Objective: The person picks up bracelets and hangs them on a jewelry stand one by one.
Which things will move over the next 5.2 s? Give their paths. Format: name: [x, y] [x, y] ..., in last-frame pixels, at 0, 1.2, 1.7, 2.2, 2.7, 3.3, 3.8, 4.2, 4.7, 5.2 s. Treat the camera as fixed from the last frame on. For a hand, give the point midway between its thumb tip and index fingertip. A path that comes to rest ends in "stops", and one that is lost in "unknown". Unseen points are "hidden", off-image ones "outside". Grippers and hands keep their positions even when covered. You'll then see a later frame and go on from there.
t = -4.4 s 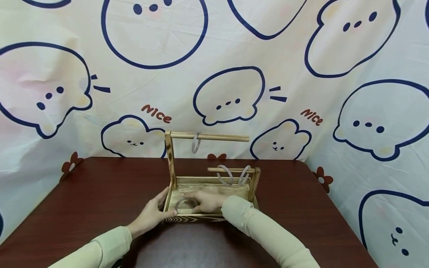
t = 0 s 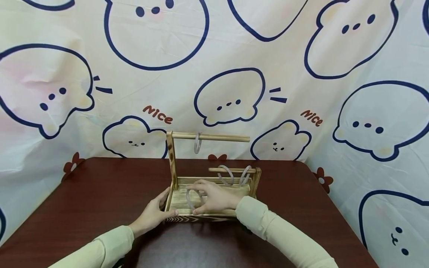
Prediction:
translucent pale bangle bracelet: [194, 200] [213, 187] [218, 185] [224, 179] [233, 170] [248, 158] [254, 152] [256, 148] [254, 143] [249, 139]
right hand: [184, 200] [205, 187] [211, 185] [217, 178] [227, 168] [242, 155] [249, 149] [250, 144] [248, 140] [242, 136]

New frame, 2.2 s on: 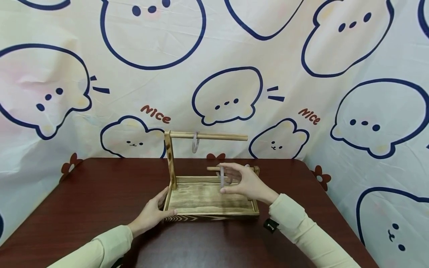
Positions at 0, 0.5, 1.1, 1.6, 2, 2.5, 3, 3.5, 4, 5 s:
translucent pale bangle bracelet: [222, 178] [231, 169] [246, 157] [252, 151] [254, 147] [252, 142] [247, 138] [240, 135] [233, 135] [222, 140]
right hand: [215, 177] [225, 167] [240, 154] [247, 148] [248, 143] [246, 139] [240, 135] [234, 133] [226, 133] [214, 140]

